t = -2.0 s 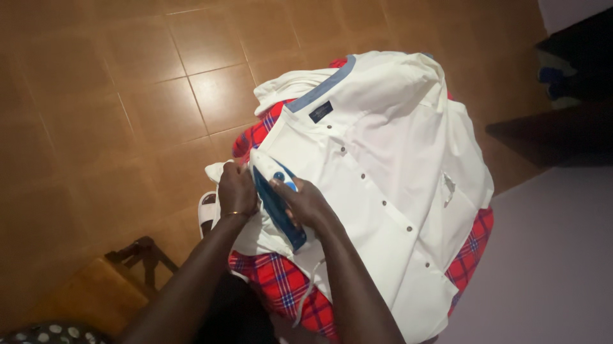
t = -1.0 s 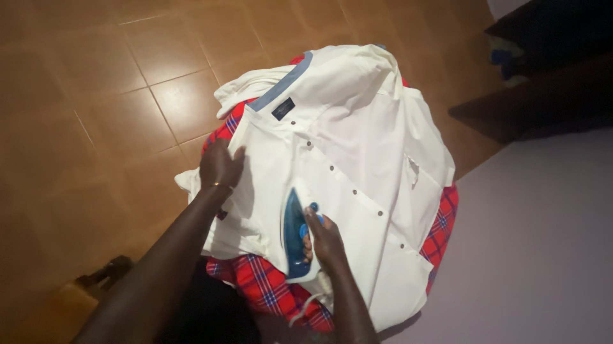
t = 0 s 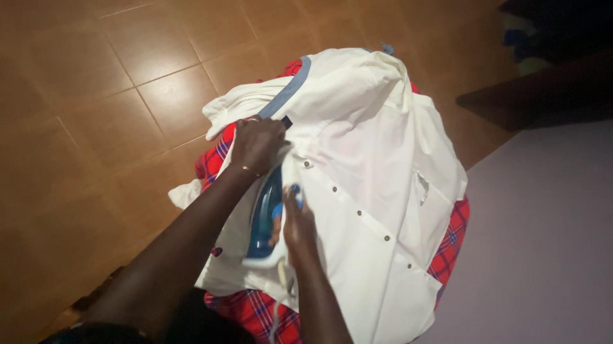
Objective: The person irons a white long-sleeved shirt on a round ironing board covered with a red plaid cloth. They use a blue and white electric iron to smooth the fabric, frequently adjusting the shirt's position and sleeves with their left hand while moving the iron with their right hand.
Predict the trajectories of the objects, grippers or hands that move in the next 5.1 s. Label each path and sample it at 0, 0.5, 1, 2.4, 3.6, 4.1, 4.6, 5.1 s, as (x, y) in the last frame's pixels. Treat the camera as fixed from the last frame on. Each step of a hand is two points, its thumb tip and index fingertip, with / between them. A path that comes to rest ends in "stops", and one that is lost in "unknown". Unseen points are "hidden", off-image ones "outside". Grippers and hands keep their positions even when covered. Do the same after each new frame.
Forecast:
blue and white electric iron: (273, 214) (258, 214) (253, 182) (246, 220) (305, 216) (309, 245) (329, 260) (275, 272)
white long-sleeved shirt: (345, 183) (343, 190) (341, 191) (339, 185) (334, 190) stops
left hand: (280, 144)/(279, 138) (237, 165)/(225, 166) (225, 182)/(213, 186) (203, 193)/(198, 195) (274, 215)/(269, 180) (273, 215)/(268, 181) (274, 215)/(268, 181) (246, 212)/(250, 196)
right hand: (288, 188)/(278, 199) (266, 187)/(260, 203) (256, 153)/(250, 170) (233, 204)/(240, 217) (320, 187)/(307, 207) (324, 220)/(317, 229) (350, 240)/(336, 255) (268, 258)/(271, 268)

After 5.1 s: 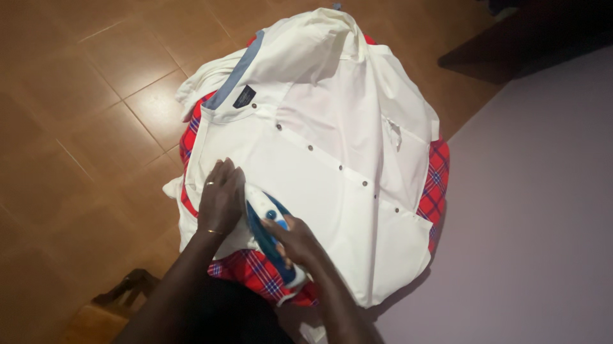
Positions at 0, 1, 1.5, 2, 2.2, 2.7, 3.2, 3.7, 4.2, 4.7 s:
blue and white electric iron: (273, 234) (235, 169) (260, 159) (270, 198) (303, 191) (282, 240) (331, 251) (329, 272) (323, 278) (305, 254)
white long-sleeved shirt: (316, 151) (320, 156) (329, 161) (315, 157) (316, 156) (321, 159) (321, 159) (320, 159) (303, 154) (298, 157)
left hand: (238, 185)/(239, 169) (191, 196)/(189, 199) (203, 202)/(197, 206) (201, 181)/(192, 181) (200, 179)/(191, 181) (264, 208)/(265, 182) (282, 214)/(270, 180) (217, 189)/(209, 168) (123, 144)/(117, 143) (184, 129)/(149, 100)
right hand: (263, 220)/(270, 233) (218, 153)/(234, 170) (253, 133)/(261, 153) (265, 176)/(268, 190) (306, 168)/(304, 186) (279, 216)/(280, 225) (336, 231)/(334, 234) (337, 254)/(336, 255) (325, 260)/(319, 273) (309, 234)/(302, 254)

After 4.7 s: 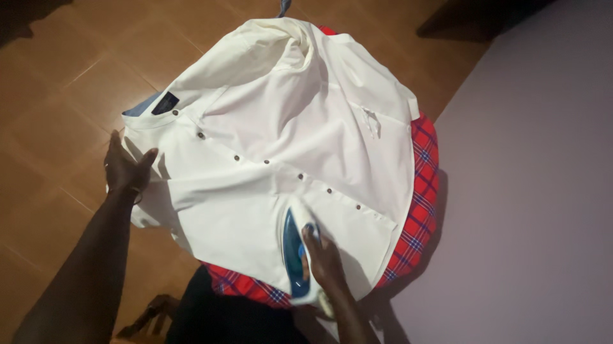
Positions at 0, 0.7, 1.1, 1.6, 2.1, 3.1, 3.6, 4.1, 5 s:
blue and white electric iron: (302, 250) (278, 224) (275, 227) (272, 235) (290, 232) (287, 228) (316, 221) (248, 251) (353, 241)
left hand: (157, 154)/(115, 134) (234, 163)/(249, 153) (222, 114)/(222, 116) (233, 125)/(234, 127) (262, 209)/(270, 182) (247, 228)/(238, 211) (274, 267)/(282, 288) (201, 240)/(203, 243) (275, 271)/(265, 275)
right hand: (301, 231)/(300, 251) (278, 202)/(275, 220) (278, 204)/(276, 218) (276, 213)/(273, 231) (291, 214)/(291, 227) (281, 208)/(285, 215) (311, 200)/(312, 212) (230, 236)/(242, 243) (368, 217)/(356, 229)

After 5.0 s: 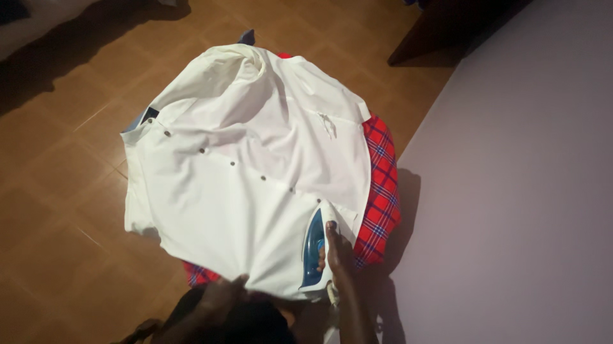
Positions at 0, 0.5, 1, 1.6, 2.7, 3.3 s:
blue and white electric iron: (319, 247) (301, 229) (299, 199) (262, 219) (221, 171) (270, 194)
white long-sleeved shirt: (254, 172) (253, 187) (243, 186) (237, 189) (224, 192) (224, 192)
left hand: (249, 282)/(241, 288) (221, 311)/(214, 319) (171, 151)/(149, 137) (118, 158)/(103, 156) (189, 185)/(185, 162) (197, 181)/(187, 155)
right hand: (331, 222)/(323, 236) (307, 211)/(302, 221) (306, 182)/(305, 197) (255, 208)/(266, 219) (211, 142)/(224, 162) (268, 174)/(278, 189)

